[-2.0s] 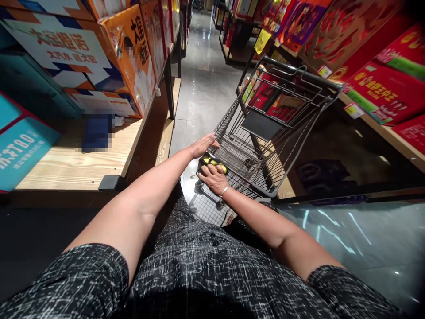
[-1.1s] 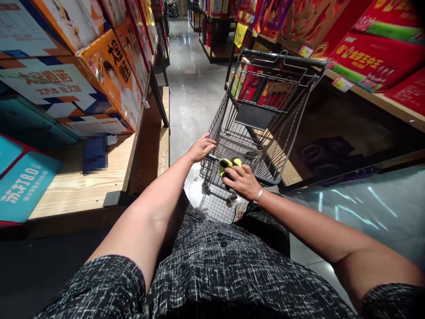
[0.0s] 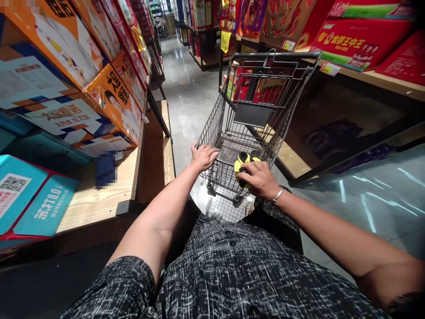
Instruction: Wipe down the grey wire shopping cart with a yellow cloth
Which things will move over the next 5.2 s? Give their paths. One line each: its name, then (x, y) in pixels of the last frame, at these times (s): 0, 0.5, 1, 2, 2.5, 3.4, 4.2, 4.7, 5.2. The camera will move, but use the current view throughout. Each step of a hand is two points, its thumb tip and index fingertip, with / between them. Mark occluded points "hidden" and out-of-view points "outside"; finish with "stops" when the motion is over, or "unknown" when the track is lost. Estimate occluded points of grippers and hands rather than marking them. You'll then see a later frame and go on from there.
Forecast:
grey wire shopping cart: (251, 128) (249, 130) (250, 126) (247, 126) (247, 125) (250, 127) (251, 127) (247, 127) (238, 127)
yellow and grey cloth: (244, 164) (229, 192) (230, 169) (220, 166) (215, 164) (214, 181) (233, 148) (210, 162) (206, 173)
left hand: (216, 151)/(218, 150) (216, 159)/(211, 158) (205, 154)/(204, 150) (214, 161)/(213, 161) (205, 159)/(208, 157) (198, 155)/(202, 155) (194, 152)/(201, 159) (202, 150)/(209, 151) (182, 143)/(199, 146)
right hand: (244, 178)/(238, 176) (224, 201)/(225, 204) (227, 181)/(223, 179) unknown

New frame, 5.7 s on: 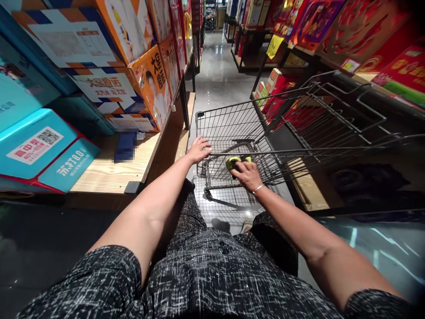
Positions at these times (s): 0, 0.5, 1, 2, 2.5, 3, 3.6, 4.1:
grey wire shopping cart: (276, 142) (270, 140) (273, 140) (271, 142) (272, 141) (265, 147) (274, 152) (264, 151)
yellow and grey cloth: (236, 165) (226, 172) (239, 165) (243, 150) (267, 144) (223, 149) (271, 164) (225, 167)
left hand: (211, 150)/(211, 148) (218, 150)/(217, 153) (217, 159)/(214, 150) (214, 158)/(212, 151) (224, 154)/(224, 143) (216, 143)/(217, 150) (216, 143)/(220, 148) (218, 146)/(221, 149)
right hand: (236, 173)/(230, 173) (225, 180)/(220, 178) (242, 175)/(236, 174) (247, 160)/(241, 150) (268, 149)/(269, 141) (227, 157)/(225, 146) (275, 174)/(269, 162) (228, 179)/(221, 176)

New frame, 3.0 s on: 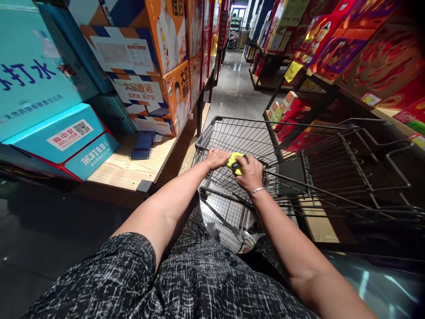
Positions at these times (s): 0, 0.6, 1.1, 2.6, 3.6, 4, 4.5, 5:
grey wire shopping cart: (279, 167) (288, 173) (278, 171) (283, 175) (277, 168) (270, 165) (265, 163) (266, 161)
yellow and grey cloth: (236, 162) (284, 185) (234, 179) (248, 198) (235, 157) (292, 188) (262, 171) (234, 197)
left hand: (230, 155)/(229, 162) (229, 155)/(232, 160) (231, 158)/(233, 162) (229, 161)/(229, 162) (228, 161)/(232, 161) (217, 153)/(221, 154) (243, 172)/(254, 166) (252, 173)/(254, 169)
right hand: (238, 170)/(238, 159) (287, 196)/(282, 182) (235, 192)/(229, 188) (250, 207)/(244, 205) (238, 169)/(233, 158) (292, 202)/(285, 184) (260, 187)/(252, 181) (235, 202)/(231, 207)

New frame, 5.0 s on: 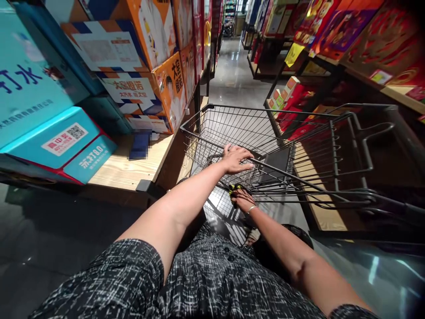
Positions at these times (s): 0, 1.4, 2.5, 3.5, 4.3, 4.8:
grey wire shopping cart: (266, 152) (255, 150) (255, 147) (251, 140) (251, 140) (248, 144)
yellow and grey cloth: (236, 191) (395, 191) (386, 193) (281, 128) (299, 138) (268, 144)
left hand: (252, 165)/(253, 161) (247, 148)/(244, 155) (248, 142)/(246, 145) (268, 106)/(293, 126) (288, 97)/(319, 123) (314, 197)/(307, 180)
right hand: (237, 196)/(233, 200) (358, 203)/(358, 190) (384, 200)/(388, 184) (285, 135)/(289, 122) (285, 141)/(286, 115) (267, 147)/(259, 139)

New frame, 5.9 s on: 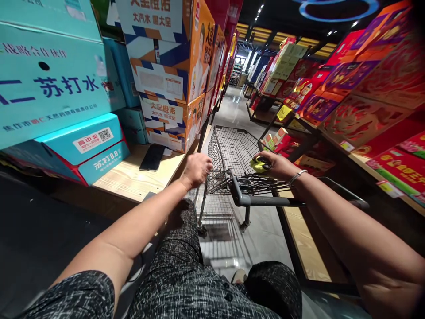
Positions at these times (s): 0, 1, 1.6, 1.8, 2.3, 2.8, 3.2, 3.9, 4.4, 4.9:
grey wire shopping cart: (242, 171) (252, 172) (249, 174) (253, 170) (252, 167) (252, 167) (245, 167) (251, 168) (257, 167) (268, 169)
yellow and grey cloth: (260, 164) hidden (274, 157) (243, 172) (308, 165) (321, 180) (279, 177) (250, 196) (340, 201) (223, 184)
left hand: (213, 164)/(212, 166) (262, 194)/(258, 179) (257, 206)/(257, 198) (247, 198)/(248, 193) (234, 184)/(233, 184) (227, 179)/(230, 150) (229, 181)/(226, 149) (237, 195)/(236, 165) (227, 180)/(229, 178) (205, 161)/(229, 171)

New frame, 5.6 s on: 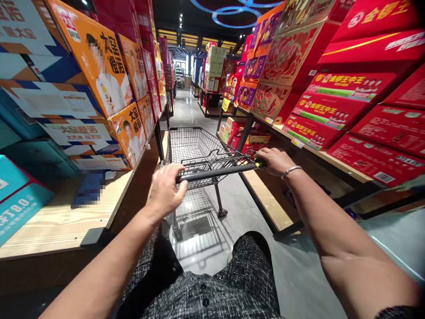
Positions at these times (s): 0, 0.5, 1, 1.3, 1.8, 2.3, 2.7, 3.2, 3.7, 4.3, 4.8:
grey wire shopping cart: (201, 159) (202, 159) (199, 158) (204, 159) (208, 160) (207, 161) (208, 161) (213, 164) (211, 171) (208, 176) (215, 181)
yellow and grey cloth: (260, 162) (254, 164) (226, 171) (202, 178) (209, 170) (186, 172) (205, 169) (193, 172) (175, 176) (203, 182) (206, 189)
left hand: (185, 181)/(186, 170) (194, 186)/(193, 166) (185, 157)/(179, 150) (198, 159)/(204, 151) (187, 165)/(189, 166) (171, 157)/(183, 169) (180, 166)/(181, 170) (162, 163)/(167, 163) (148, 161)/(151, 156) (161, 162)/(159, 156) (155, 166)/(155, 149)
right hand: (264, 162)/(256, 159) (257, 166)/(252, 165) (233, 175)/(224, 169) (206, 182)/(192, 171) (211, 175)/(205, 165) (192, 176)/(182, 169) (206, 173)/(200, 165) (196, 177)/(190, 168) (179, 184)/(171, 172) (208, 187)/(203, 179) (211, 195)/(201, 186)

